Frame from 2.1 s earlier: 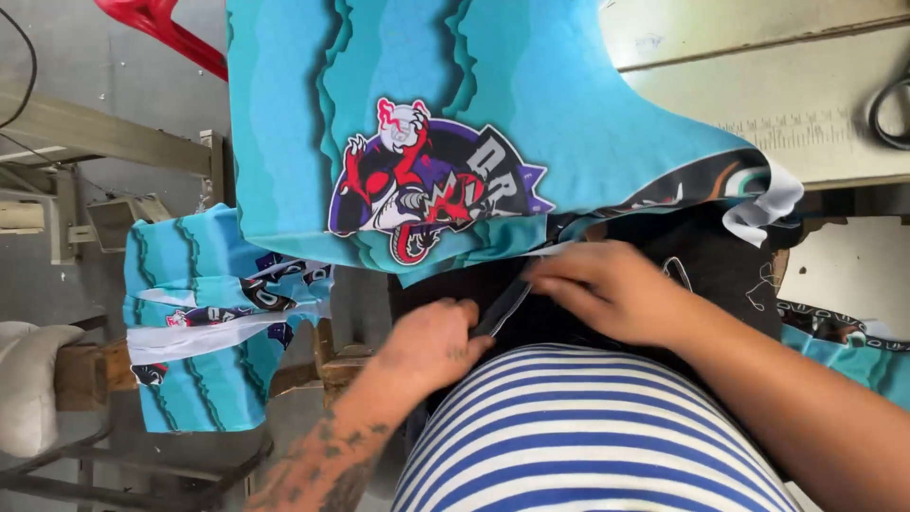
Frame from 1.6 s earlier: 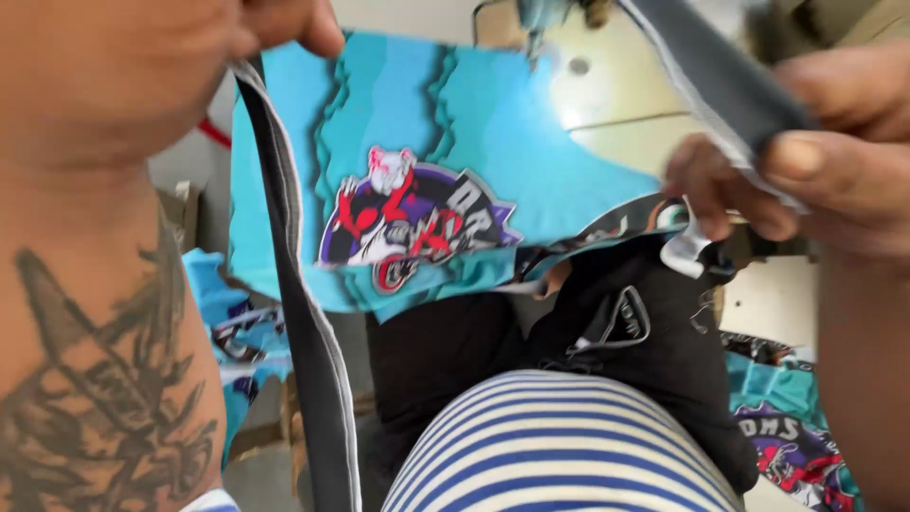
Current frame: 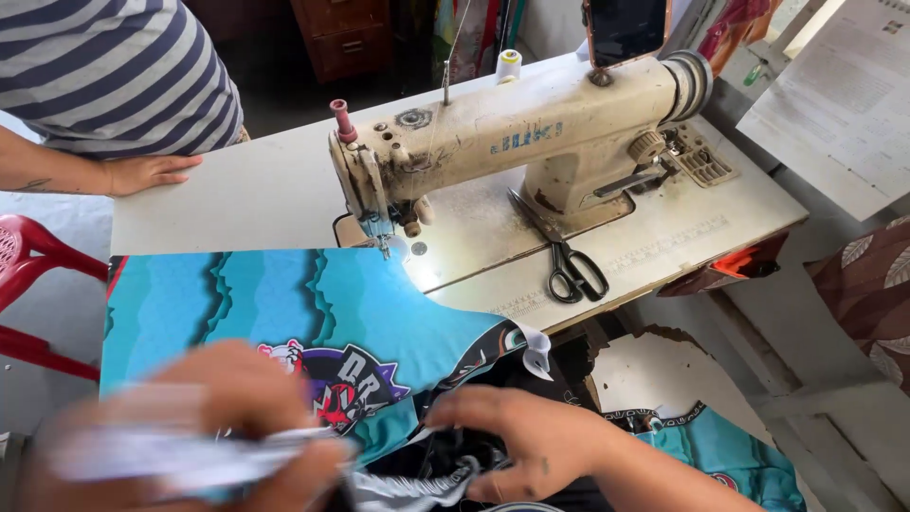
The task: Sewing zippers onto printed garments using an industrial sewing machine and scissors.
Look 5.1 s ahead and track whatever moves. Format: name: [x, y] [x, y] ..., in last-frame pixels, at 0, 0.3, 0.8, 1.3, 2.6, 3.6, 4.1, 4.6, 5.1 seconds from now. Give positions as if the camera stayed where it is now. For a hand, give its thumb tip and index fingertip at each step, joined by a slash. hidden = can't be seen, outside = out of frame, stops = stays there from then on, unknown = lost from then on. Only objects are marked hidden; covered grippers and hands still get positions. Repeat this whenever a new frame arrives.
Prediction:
turquoise printed garment panel: [306, 327] [306, 327] [306, 327] [306, 327] [306, 327] [306, 327] [306, 327] [306, 327] [279, 316]
dark grey zipper strip: [384, 486] [438, 383] [417, 346] [371, 307] [389, 315] [402, 332] [400, 342] [404, 336] [406, 336]
left hand: [314, 450]/[292, 463] [427, 369]/[424, 370] [408, 326]/[406, 327] [351, 262]/[348, 274] [371, 267]/[362, 279] [382, 272]/[373, 270] [373, 273]/[373, 275] [385, 270]/[380, 267] [388, 270]/[378, 267]
right hand: [480, 489]/[429, 427] [426, 411]/[421, 411] [411, 350]/[403, 356] [403, 334]/[393, 304] [398, 338]/[388, 335] [419, 396]/[408, 398] [426, 408]/[410, 407] [425, 405]/[411, 405] [412, 333]/[407, 303]

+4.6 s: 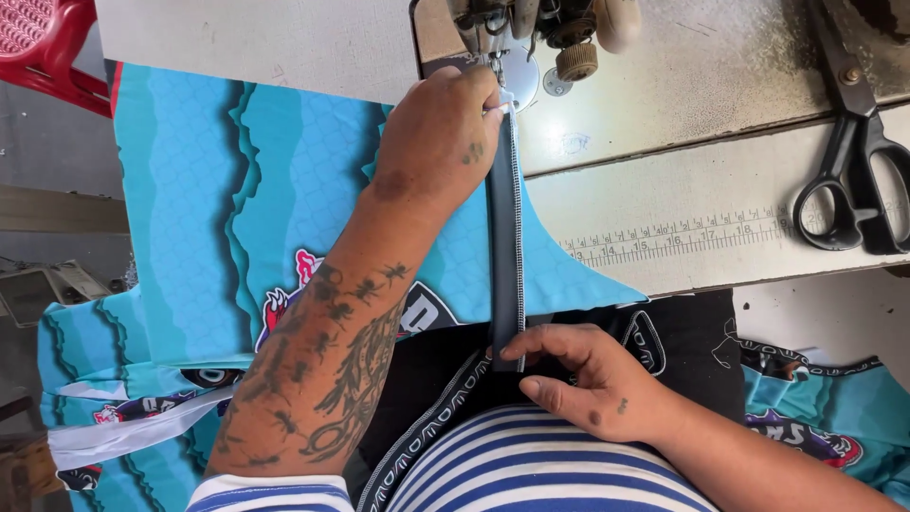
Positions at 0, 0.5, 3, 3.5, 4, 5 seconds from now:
turquoise printed garment panel: [320, 213] [316, 213] [384, 206] [350, 217] [375, 236] [389, 201]
dark grey zipper strip: [506, 235] [508, 226] [499, 205] [499, 205] [499, 205] [505, 189]
black tailor scissors: [857, 121] [857, 121] [736, 104] [897, 101] [855, 97] [855, 97]
left hand: [495, 116]/[487, 110] [500, 118]/[485, 111] [401, 28]/outside [161, 213]/[121, 163] [154, 101]/[133, 151] [505, 355]/[496, 351]
right hand: [525, 381]/[501, 358] [526, 263]/[526, 206] [727, 116]/[670, 95] [836, 100]/[832, 89] [735, 320]/[732, 289] [663, 246]/[652, 218]

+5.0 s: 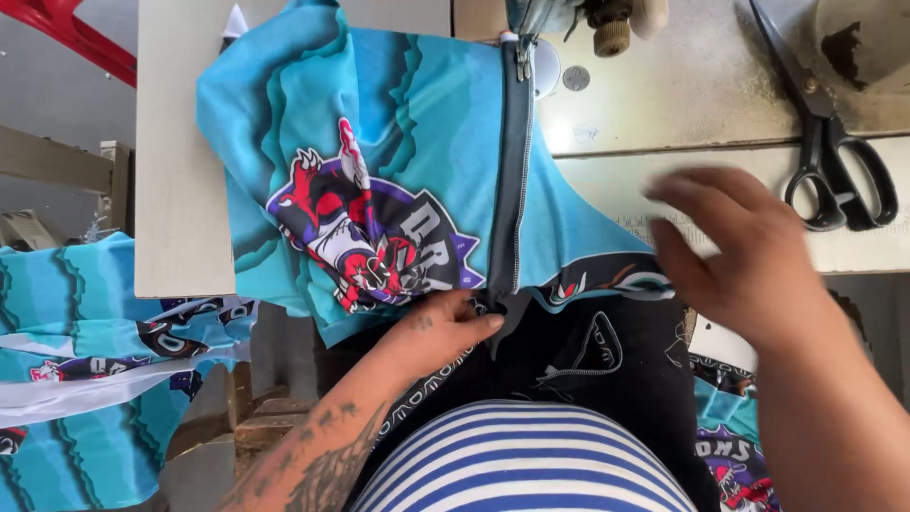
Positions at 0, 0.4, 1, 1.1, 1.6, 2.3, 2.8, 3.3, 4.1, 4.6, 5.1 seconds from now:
turquoise printed garment panel: [398, 178] [382, 171] [368, 163] [369, 163] [366, 153] [338, 133] [334, 100] [367, 89] [372, 121] [373, 107] [365, 102]
dark grey zipper strip: [512, 178] [564, 212] [525, 170] [524, 171] [524, 169] [529, 171] [512, 187] [532, 162] [566, 196] [521, 170] [524, 170]
left hand: [499, 326]/[488, 326] [543, 333]/[540, 319] [541, 266]/[531, 176] [513, 263]/[521, 182] [519, 275]/[516, 210] [519, 165]/[526, 99] [513, 118]/[539, 23] [492, 175]/[474, 90] [592, 279]/[563, 181] [504, 283]/[511, 208] [510, 288]/[503, 233]
right hand: [660, 224]/[653, 197] [543, 183]/[540, 157] [510, 247]/[502, 189] [506, 254]/[498, 198] [511, 259]/[503, 212] [498, 278]/[506, 211] [527, 212]/[517, 157] [502, 265]/[517, 206] [580, 228]/[550, 141] [510, 293]/[498, 218] [518, 291]/[504, 223]

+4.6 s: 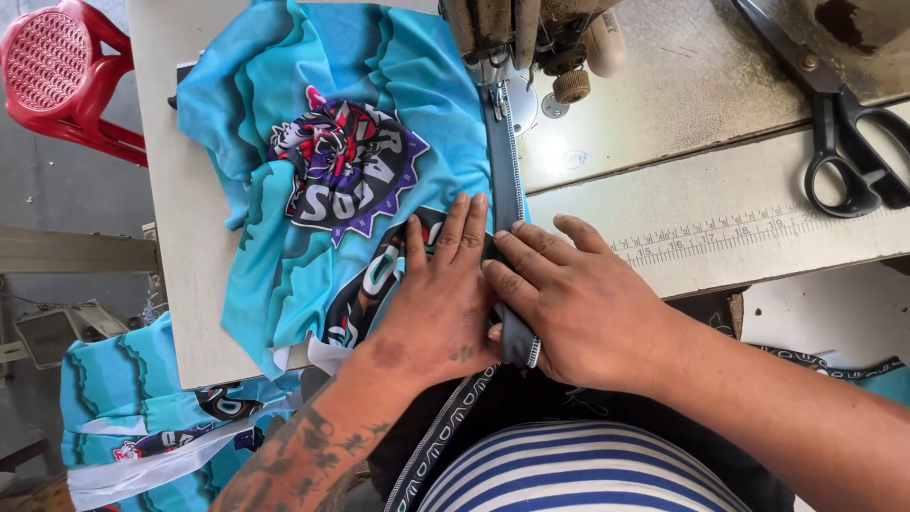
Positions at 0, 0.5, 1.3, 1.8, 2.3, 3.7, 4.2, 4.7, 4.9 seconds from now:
turquoise printed garment panel: [355, 171] [347, 167] [318, 120] [348, 139] [345, 157] [342, 147] [319, 113] [313, 97] [324, 119]
dark grey zipper strip: [508, 206] [509, 204] [512, 218] [589, 224] [568, 247] [513, 214] [506, 195] [500, 220] [568, 254]
left hand: [508, 326]/[504, 248] [512, 336]/[498, 279] [497, 162]/[487, 70] [524, 240]/[502, 190] [577, 346]/[548, 240] [475, 247]/[481, 225] [496, 179]/[489, 84] [461, 102]/[460, 64] [496, 207]/[487, 173]
right hand: [514, 340]/[489, 266] [521, 338]/[495, 272] [484, 252]/[494, 209] [577, 244]/[534, 165] [558, 292]/[538, 195] [514, 348]/[498, 279] [520, 295]/[488, 227] [512, 252]/[486, 192] [565, 253]/[527, 187]

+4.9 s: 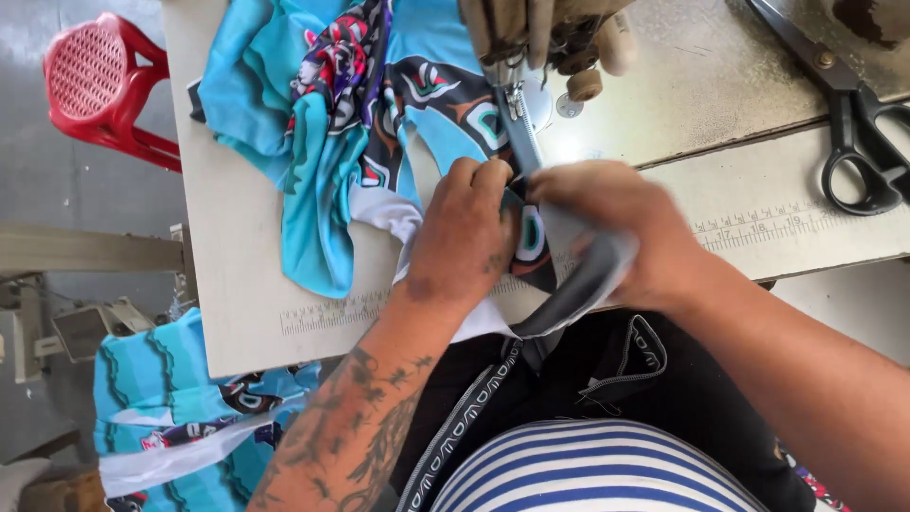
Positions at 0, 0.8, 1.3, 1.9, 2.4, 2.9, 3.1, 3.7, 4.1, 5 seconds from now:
turquoise printed garment panel: [348, 121] [360, 132] [363, 129] [365, 132] [363, 129] [365, 121] [351, 120] [340, 78] [359, 103] [347, 108]
dark grey zipper strip: [583, 249] [634, 226] [537, 220] [527, 201] [529, 202] [528, 195] [528, 195] [543, 224] [540, 244] [572, 222]
left hand: [512, 205]/[504, 172] [624, 299]/[560, 217] [569, 341]/[546, 231] [576, 345]/[534, 234] [562, 347]/[534, 261] [502, 256]/[500, 228] [527, 211]/[514, 144] [512, 139]/[503, 46] [554, 298]/[534, 272] [593, 292]/[546, 196]
right hand: [581, 246]/[544, 185] [612, 232]/[557, 155] [564, 301]/[528, 217] [541, 330]/[516, 248] [548, 333]/[519, 263] [522, 352]/[520, 266] [512, 354]/[515, 265] [503, 240]/[524, 189] [538, 215]/[513, 181] [543, 238]/[528, 172]

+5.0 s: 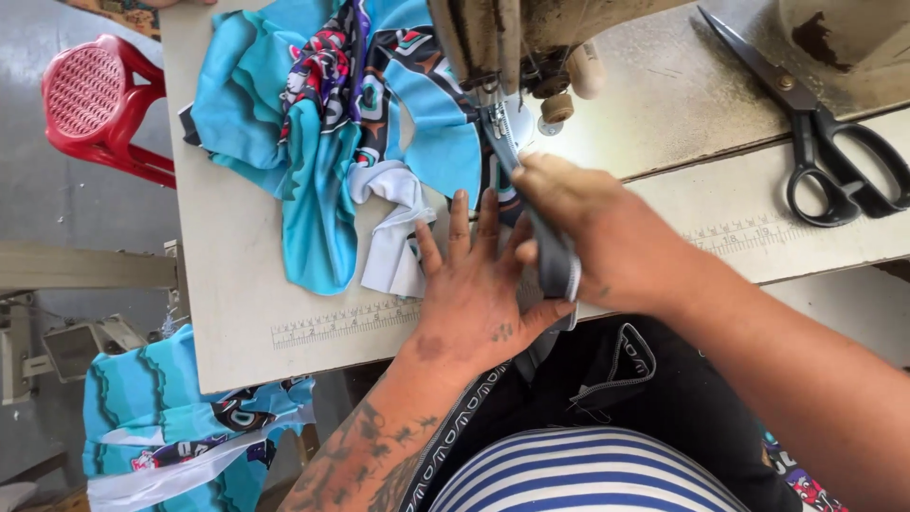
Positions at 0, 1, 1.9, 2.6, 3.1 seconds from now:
turquoise printed garment panel: [334, 128] [347, 121] [319, 85] [330, 104] [321, 110]
dark grey zipper strip: [547, 235] [512, 201] [496, 231] stops
left hand: [572, 301]/[527, 209] [557, 330]/[519, 239] [475, 93]/[477, 49] [511, 197]/[502, 156] [519, 211]/[498, 165]
right hand: [519, 250]/[506, 187] [526, 294]/[500, 235] [498, 249]/[505, 196] [535, 241]/[531, 198] [528, 275]/[515, 189]

